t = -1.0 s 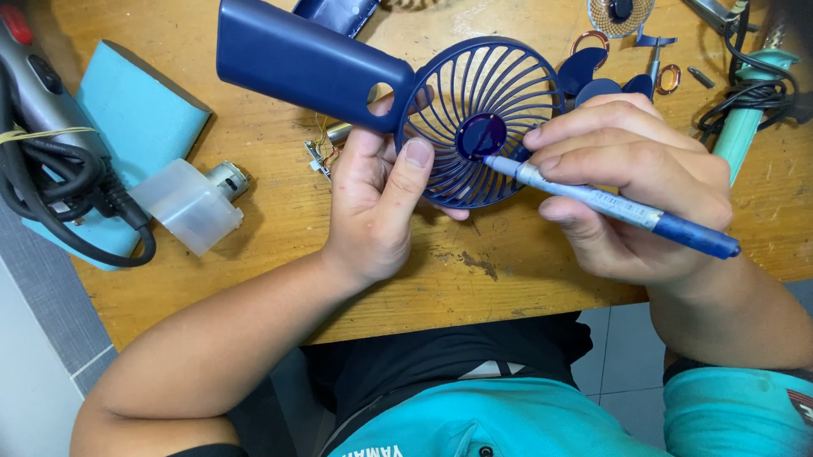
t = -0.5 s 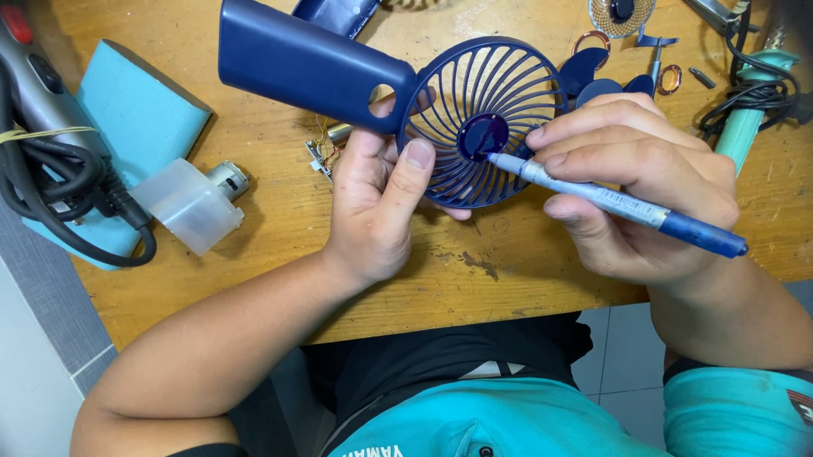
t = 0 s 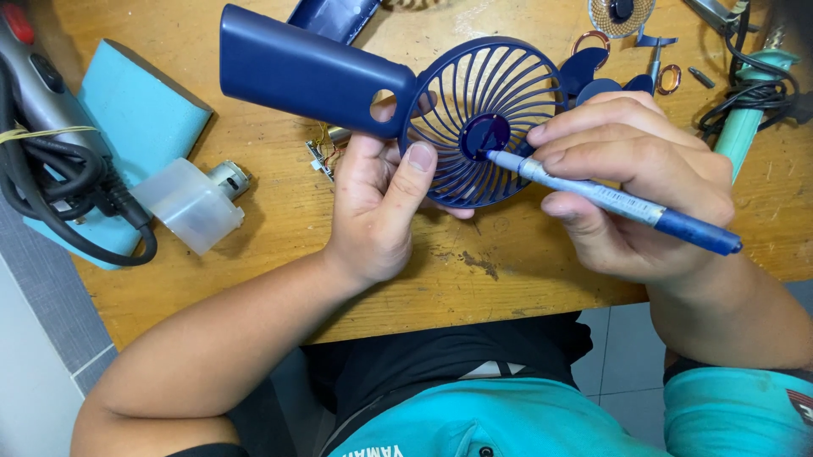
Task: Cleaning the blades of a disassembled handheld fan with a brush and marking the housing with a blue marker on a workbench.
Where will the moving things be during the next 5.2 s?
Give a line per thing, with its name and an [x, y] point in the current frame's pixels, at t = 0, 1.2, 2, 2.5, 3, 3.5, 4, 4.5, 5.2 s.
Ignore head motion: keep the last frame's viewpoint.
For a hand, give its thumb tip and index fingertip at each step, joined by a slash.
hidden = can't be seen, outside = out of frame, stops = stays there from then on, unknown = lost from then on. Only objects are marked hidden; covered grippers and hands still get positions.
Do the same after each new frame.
navy blue fan housing with grille and handle: [481, 135] [481, 132] [599, 175] [532, 136] [525, 127] [524, 125] stops
blue and gray marker: [614, 201] [614, 201] [787, 88] [787, 115] [720, 141] [702, 144] [699, 142] [693, 145] [684, 149]
left hand: [427, 154]/[425, 103] [428, 156]/[429, 109] [473, 250]/[502, 202] [479, 194]/[485, 124] [468, 176]/[477, 101] stops
right hand: [544, 203]/[550, 169] [543, 205]/[543, 167] [691, 88]/[751, 41] [762, 127]/[730, 51] [639, 146]/[621, 121] [622, 143]/[609, 126] [624, 142]/[609, 125] [619, 145]/[605, 128] [613, 147]/[602, 128]

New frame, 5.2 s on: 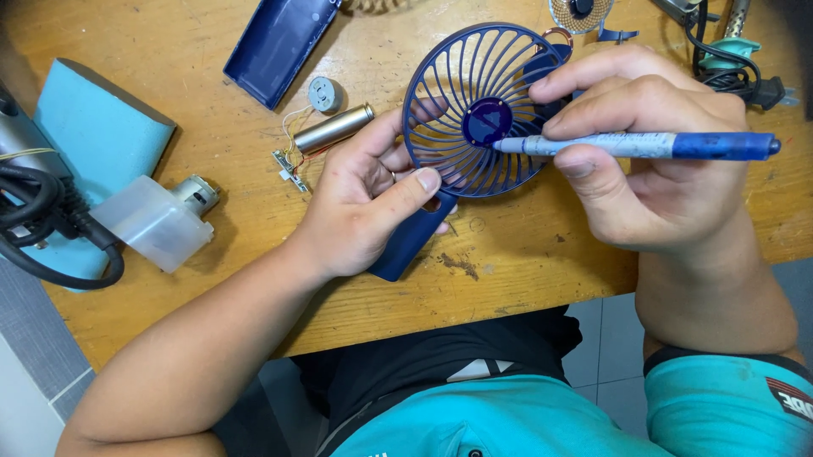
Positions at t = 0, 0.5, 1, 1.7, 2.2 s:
blue and gray marker: [638, 146] [633, 148] [636, 147] [623, 157] [616, 157]
right hand: [569, 147]/[560, 127] [565, 152]/[555, 128] [565, 149]/[555, 128] [555, 159]/[548, 133] [552, 160]/[547, 132]

